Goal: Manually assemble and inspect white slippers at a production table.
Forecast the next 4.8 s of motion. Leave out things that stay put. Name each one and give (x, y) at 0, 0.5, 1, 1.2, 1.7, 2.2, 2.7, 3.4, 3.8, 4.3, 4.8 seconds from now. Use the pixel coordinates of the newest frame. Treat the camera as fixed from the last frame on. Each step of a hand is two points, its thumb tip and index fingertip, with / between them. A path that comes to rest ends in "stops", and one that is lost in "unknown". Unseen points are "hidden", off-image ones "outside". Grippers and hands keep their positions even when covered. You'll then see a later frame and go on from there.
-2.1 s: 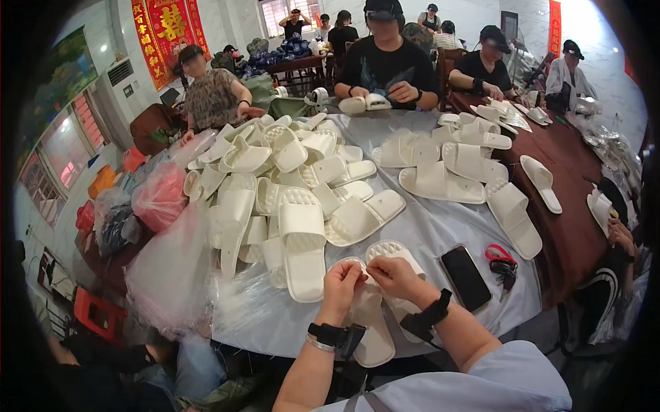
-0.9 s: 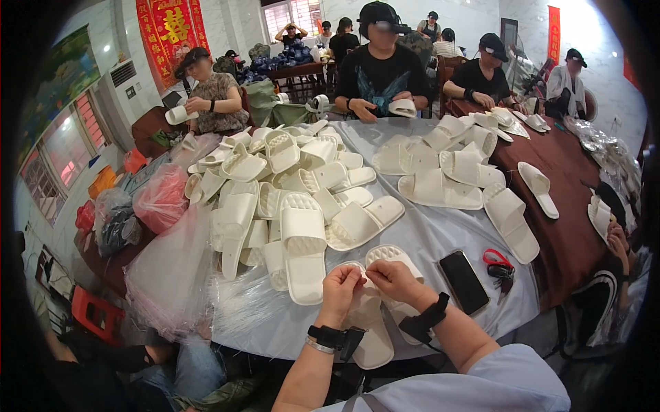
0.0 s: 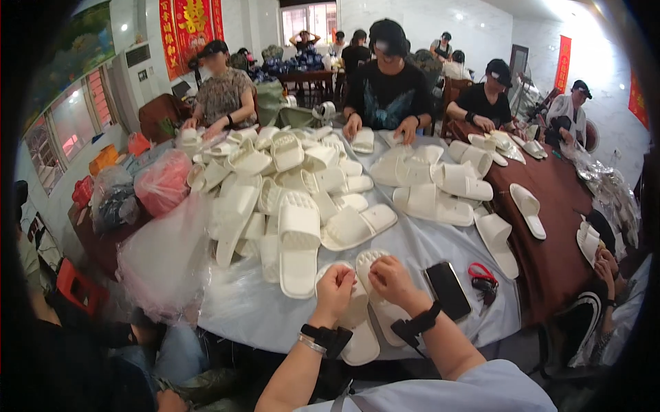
white slipper: (353, 319) (353, 319) (350, 308) (359, 308) (286, 183) (243, 163) hidden hidden hidden hidden hidden
white slipper: (384, 299) (384, 299) (388, 285) (397, 277) (329, 132) (271, 144) hidden hidden hidden hidden hidden
white slipper: (496, 241) (496, 241) (496, 241) (496, 241) (496, 241) (496, 241) (496, 241) (496, 241) (494, 221) (460, 226) (341, 315)
white slipper: (527, 210) (527, 210) (527, 210) (527, 210) (527, 210) (527, 210) (527, 210) (526, 207) (520, 208) (479, 190) (369, 286)
thin plastic tag fastener: (362, 272) hidden hidden hidden (330, 166) hidden hidden hidden hidden hidden hidden
left hand: (349, 271)/(350, 272) (338, 259)/(340, 262) (318, 270)/(320, 270) (311, 288)/(312, 288) (328, 298)/(327, 296) (330, 301)/(328, 297) (312, 299)/(312, 298) (299, 298)/(298, 298) (305, 301)/(305, 302) (311, 293)/(310, 293) (304, 287)/(297, 276)
right hand: (371, 276)/(376, 275) (373, 284)/(377, 271) (365, 293)/(379, 295) (379, 294)/(389, 298) (304, 160)/(318, 168) (351, 146)/(363, 146) (537, 214)/(541, 214) (508, 219)/(508, 205) (512, 215)/(512, 207) (499, 216)/(494, 198) (383, 287)/(381, 273)

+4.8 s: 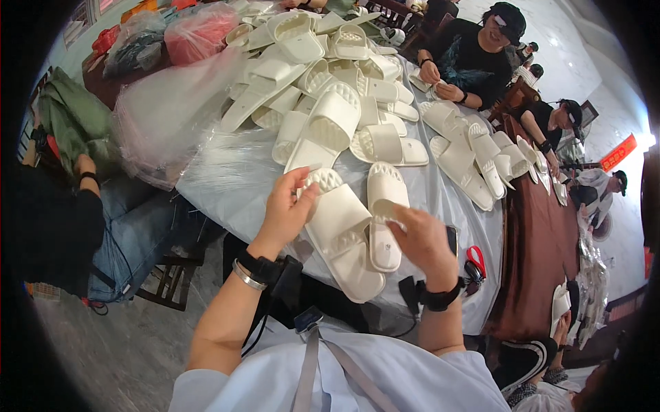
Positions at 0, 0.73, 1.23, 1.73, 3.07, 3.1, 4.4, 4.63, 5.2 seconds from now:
white slipper: (340, 233) (356, 246) stops
thin plastic tag fastener: hidden hidden (359, 170) (358, 172) (348, 183) stops
left hand: (312, 185)/(308, 170) (354, 193)/(348, 180) (351, 170)/(348, 171) (350, 175)/(348, 179) (345, 182)/(343, 186) stops
right hand: (394, 223)/(397, 208) (375, 172)/(379, 175) (369, 188)/(376, 176) (370, 172)/(369, 174) (357, 186)/(356, 186) stops

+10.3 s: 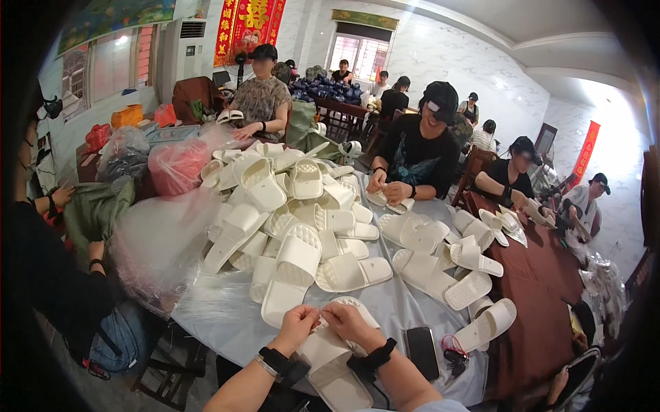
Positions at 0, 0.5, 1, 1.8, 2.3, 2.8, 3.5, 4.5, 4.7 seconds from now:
white slipper: (332, 366) (332, 366) (332, 366) (332, 366) (337, 367) (327, 373) (314, 183) (311, 188) (311, 188)
white slipper: (359, 328) (359, 328) (359, 328) (359, 328) (360, 332) (362, 343) (280, 134) hidden hidden
white slipper: (485, 325) (485, 325) (485, 325) (485, 325) (485, 325) (485, 325) (485, 325) (500, 309) (514, 289)
white slipper: (480, 309) (480, 309) (480, 309) (480, 309) (480, 309) (480, 309) (480, 309) (486, 307) (491, 328)
left hand: (317, 310)/(319, 316) (314, 305)/(315, 310) (307, 304)/(308, 311) (314, 308)/(314, 309) (337, 334)/(324, 310) (345, 332)/(338, 328) (251, 169)/(259, 170) (321, 323)/(321, 319) (319, 321)/(319, 318)
right hand: (325, 314)/(325, 313) (324, 310)/(325, 310) (326, 312)/(326, 311) (330, 314)/(331, 309) (366, 339)/(371, 322) (372, 342)/(372, 335) (405, 341)/(407, 334) (517, 307)/(532, 293) (533, 288)/(551, 271)

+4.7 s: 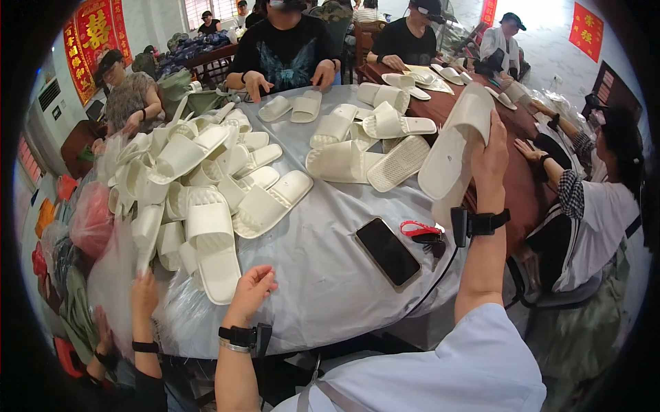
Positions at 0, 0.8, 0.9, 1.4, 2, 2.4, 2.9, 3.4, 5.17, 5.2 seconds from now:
white slipper: (456, 142) (325, 268) (333, 269) (332, 279) stops
white slipper: (450, 196) (272, 295) (275, 301) (272, 304) (276, 307) stops
thin plastic tag fastener: hidden hidden hidden hidden (322, 277) (299, 285) (275, 268) (278, 262) (289, 263) (296, 259)
left hand: (270, 274)/(271, 270) (270, 295)/(258, 276) (271, 298)/(260, 281) (268, 303)/(251, 287) (320, 296)/(319, 285) (320, 298)/(318, 296) (274, 273)/(276, 273) (274, 263)/(279, 263) (292, 268)/(291, 263) (293, 266)/(292, 261)
right hand: (478, 134)/(492, 109) (347, 245)/(326, 210) (351, 250)/(333, 217) (340, 261)/(332, 244) (334, 265)/(327, 257) (306, 292)/(300, 282) (284, 275)/(279, 268) (286, 269)/(281, 262) (292, 263)/(295, 263) (296, 258)/(298, 259)

